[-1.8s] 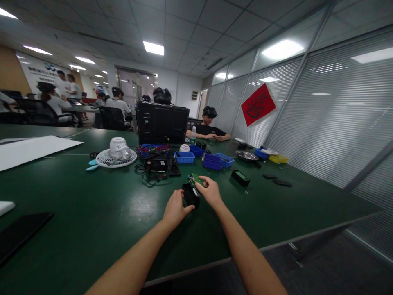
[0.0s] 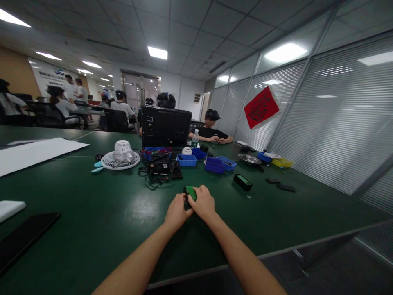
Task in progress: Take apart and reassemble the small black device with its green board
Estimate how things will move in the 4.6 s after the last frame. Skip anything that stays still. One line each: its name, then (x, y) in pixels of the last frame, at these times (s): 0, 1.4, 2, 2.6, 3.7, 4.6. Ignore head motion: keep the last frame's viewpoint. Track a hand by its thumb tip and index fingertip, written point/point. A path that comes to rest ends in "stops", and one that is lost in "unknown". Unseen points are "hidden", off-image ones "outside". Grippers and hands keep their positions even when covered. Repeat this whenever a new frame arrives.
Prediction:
small black plastic device case: (189, 199) (193, 198) (191, 196) (175, 196) (116, 192) (139, 195)
green circuit board: (192, 193) (193, 194) (191, 193) (174, 194) (116, 190) (139, 193)
left hand: (191, 207)/(188, 198) (190, 207)/(192, 197) (180, 200)/(180, 190) (176, 204)/(178, 194) (122, 195)/(117, 186) (141, 199)/(129, 184)
right hand: (190, 196)/(193, 190) (198, 189)/(194, 193) (186, 202)/(194, 188) (184, 205)/(180, 195) (185, 205)/(182, 200) (184, 206)/(180, 205)

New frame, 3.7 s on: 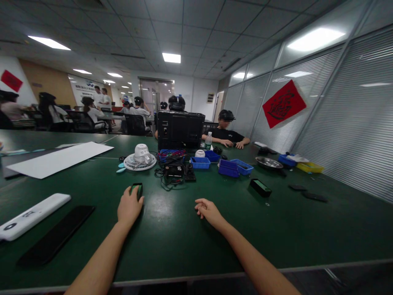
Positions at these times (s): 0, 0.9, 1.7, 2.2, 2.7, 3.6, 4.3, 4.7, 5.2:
small black plastic device case: (137, 192) (156, 196) (202, 202) (210, 195) (220, 193) (228, 193) (229, 191) stops
green circuit board: (136, 190) (156, 194) (203, 198) (213, 194) hidden hidden hidden hidden hidden
left hand: (142, 195)/(137, 186) (158, 200)/(148, 185) (201, 219)/(197, 196) (197, 215)/(196, 197) stops
right hand: (199, 208)/(195, 203) (197, 209)/(193, 207) (201, 201)/(204, 191) (212, 198)/(215, 190) (224, 192)/(228, 189) (228, 190)/(234, 190) (228, 196)/(234, 192) (229, 193)/(236, 192) (233, 191)/(238, 192)

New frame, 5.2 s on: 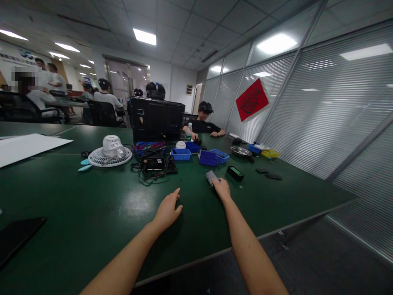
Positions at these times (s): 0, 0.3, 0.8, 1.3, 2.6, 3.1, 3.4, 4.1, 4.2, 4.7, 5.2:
small black plastic device case: (212, 179) (211, 180) (207, 183) (208, 177) (212, 170) (192, 179) (191, 183) (189, 188) stops
green circuit board: hidden (211, 179) (209, 179) hidden (209, 181) (209, 181) (209, 181) (209, 179) (209, 180) (204, 183) (200, 185)
left hand: (180, 206)/(179, 189) (180, 206)/(179, 189) (180, 206)/(179, 189) (180, 206)/(180, 190) (180, 207)/(180, 190) (179, 206)/(180, 190) (179, 206)/(180, 191) (192, 199)/(191, 196) (192, 201)/(190, 198) (190, 201)/(188, 194) (191, 203)/(191, 198)
right hand: (213, 179)/(217, 179) (209, 183)/(217, 176) (214, 176)/(212, 181) (209, 183)/(209, 175) (213, 176)/(220, 168) (194, 191)/(185, 186) (220, 180)/(217, 173) (209, 179)/(212, 183) (207, 181)/(212, 183) (210, 179)/(212, 183) (200, 186)/(205, 185)

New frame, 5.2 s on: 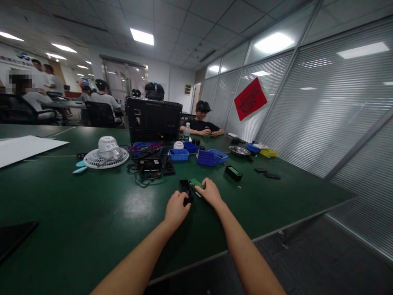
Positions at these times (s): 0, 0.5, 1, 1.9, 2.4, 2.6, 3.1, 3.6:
green circuit board: (196, 186) (202, 184) (198, 183) (189, 181) (187, 183) stops
right hand: (197, 187)/(202, 186) (201, 186)/(206, 182) (199, 188)/(202, 183) (191, 184)/(192, 178) (189, 187)/(190, 182) (190, 187)/(190, 182) (189, 189)/(190, 183) (186, 191)/(188, 183)

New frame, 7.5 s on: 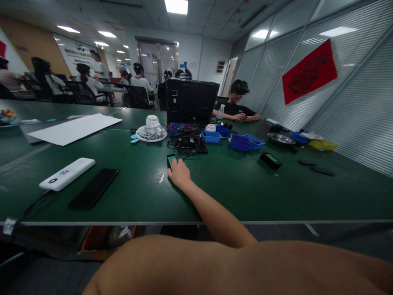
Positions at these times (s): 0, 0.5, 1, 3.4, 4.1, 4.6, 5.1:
small black plastic device case: (172, 163) (172, 163) (165, 162) stops
green circuit board: (172, 161) (173, 162) (165, 161) (162, 160) (163, 159) (164, 159) (167, 158)
right hand: (170, 169)/(174, 162) (170, 169)/(173, 162) (160, 171)/(165, 161) (154, 171)/(163, 160) (164, 166)/(164, 160) (165, 166)/(165, 160) (165, 164)/(169, 157)

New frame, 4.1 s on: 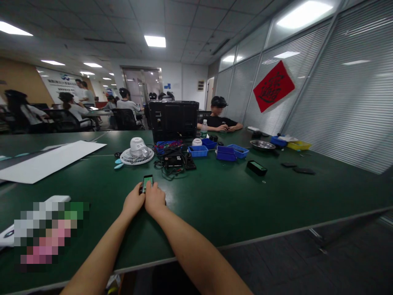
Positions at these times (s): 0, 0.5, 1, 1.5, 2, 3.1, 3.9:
small black plastic device case: (148, 184) (150, 184) (149, 184) (171, 186) (190, 180) (211, 173) (221, 174)
green circuit board: (148, 183) (150, 182) (152, 181) (171, 183) (191, 177) hidden hidden
left hand: (142, 193)/(142, 182) (143, 194)/(142, 183) (148, 185)/(145, 181) (169, 184)/(169, 182) (184, 184)/(185, 186) stops
right hand: (149, 191)/(149, 184) (150, 190)/(150, 184) (150, 189)/(155, 179) (170, 193)/(174, 181) (190, 183)/(195, 177) (215, 173)/(218, 174) (221, 176)/(227, 176)

